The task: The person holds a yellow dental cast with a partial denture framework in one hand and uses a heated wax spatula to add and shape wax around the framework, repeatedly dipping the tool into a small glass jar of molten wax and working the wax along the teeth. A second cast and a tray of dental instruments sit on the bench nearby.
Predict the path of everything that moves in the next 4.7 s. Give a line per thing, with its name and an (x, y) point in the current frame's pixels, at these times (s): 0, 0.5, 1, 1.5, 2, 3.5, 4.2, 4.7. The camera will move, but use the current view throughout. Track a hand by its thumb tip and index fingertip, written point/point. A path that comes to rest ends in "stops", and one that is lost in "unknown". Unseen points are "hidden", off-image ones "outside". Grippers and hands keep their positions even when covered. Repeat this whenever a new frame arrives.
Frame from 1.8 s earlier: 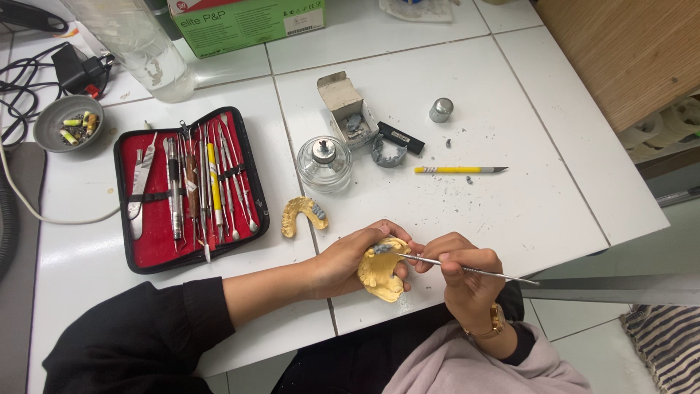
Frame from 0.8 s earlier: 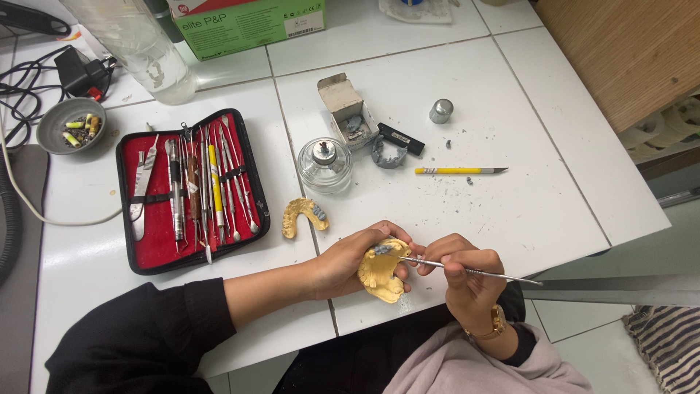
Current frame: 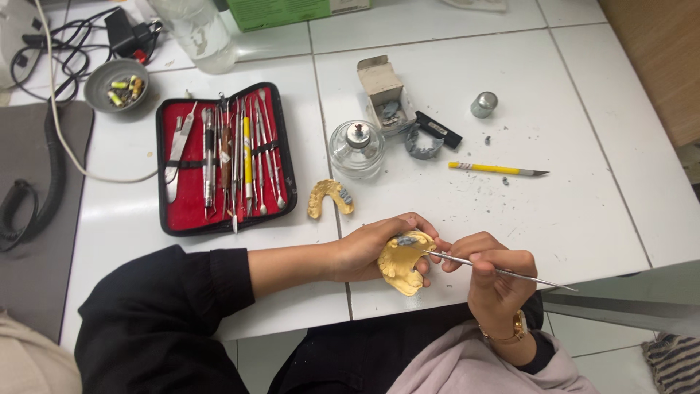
yellow full-palate dental cast: (404, 262) (404, 262) (396, 263) (394, 263) (395, 262) (391, 267) (391, 264) (385, 265)
thin metal wax spatula: (500, 270) (505, 265) (499, 262) (486, 251) (506, 251) (412, 161) (399, 163) (397, 161)
left hand: (414, 218)/(434, 238) (415, 218)/(434, 238) (409, 218)/(428, 242) (405, 220)/(427, 241) (406, 220)/(427, 241) (409, 228)/(421, 244) (406, 228)/(421, 242) (402, 233)/(416, 245)
right hand: (481, 267)/(482, 254) (488, 263)/(487, 251) (487, 261)/(480, 252) (484, 252)/(483, 239) (488, 249)/(508, 238) (407, 168)/(416, 160) (392, 171)/(400, 163) (390, 172)/(397, 163)

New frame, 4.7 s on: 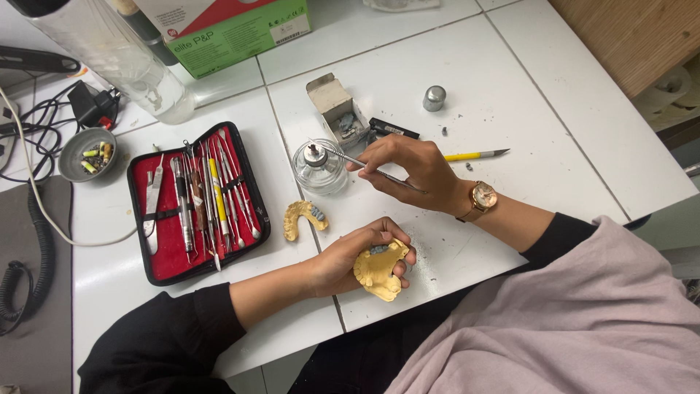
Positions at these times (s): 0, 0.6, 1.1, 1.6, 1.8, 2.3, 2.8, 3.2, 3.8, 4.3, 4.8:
thin metal wax spatula: (367, 166) (368, 169) (369, 168) (368, 170) (369, 169) (368, 169) (370, 168) (370, 169) (369, 169) (375, 165) (523, 244)
right hand: (364, 179)/(368, 169) (364, 181)/(367, 172) (364, 180)/(367, 170) (364, 180)/(366, 171) (365, 179)/(367, 170) (365, 180)/(366, 172) (365, 180)/(366, 170) (367, 180)/(367, 171) (367, 179)/(366, 171) (373, 178)/(375, 166) (510, 237)/(528, 243)

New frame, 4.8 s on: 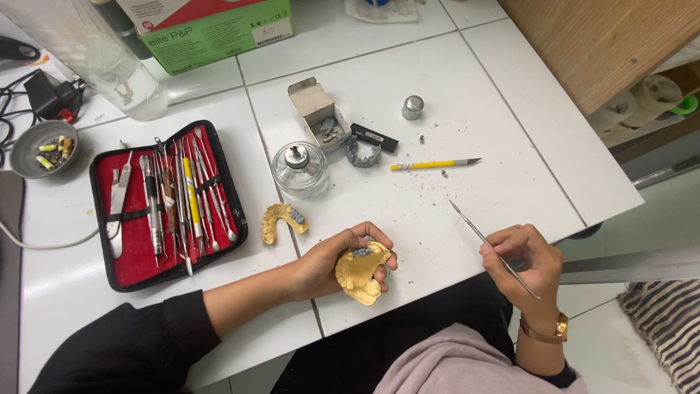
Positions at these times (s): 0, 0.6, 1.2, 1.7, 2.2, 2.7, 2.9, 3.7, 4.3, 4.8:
thin metal wax spatula: (493, 248) (462, 255) (459, 255) (392, 186) (408, 193) (443, 241) (444, 250) stops
right hand: (481, 242)/(497, 247) (455, 251)/(469, 259) (452, 255)/(455, 248) (387, 189)/(382, 180) (394, 200)/(387, 185) (432, 244)/(425, 237) (425, 253)/(422, 245) (419, 256)/(416, 249) stops

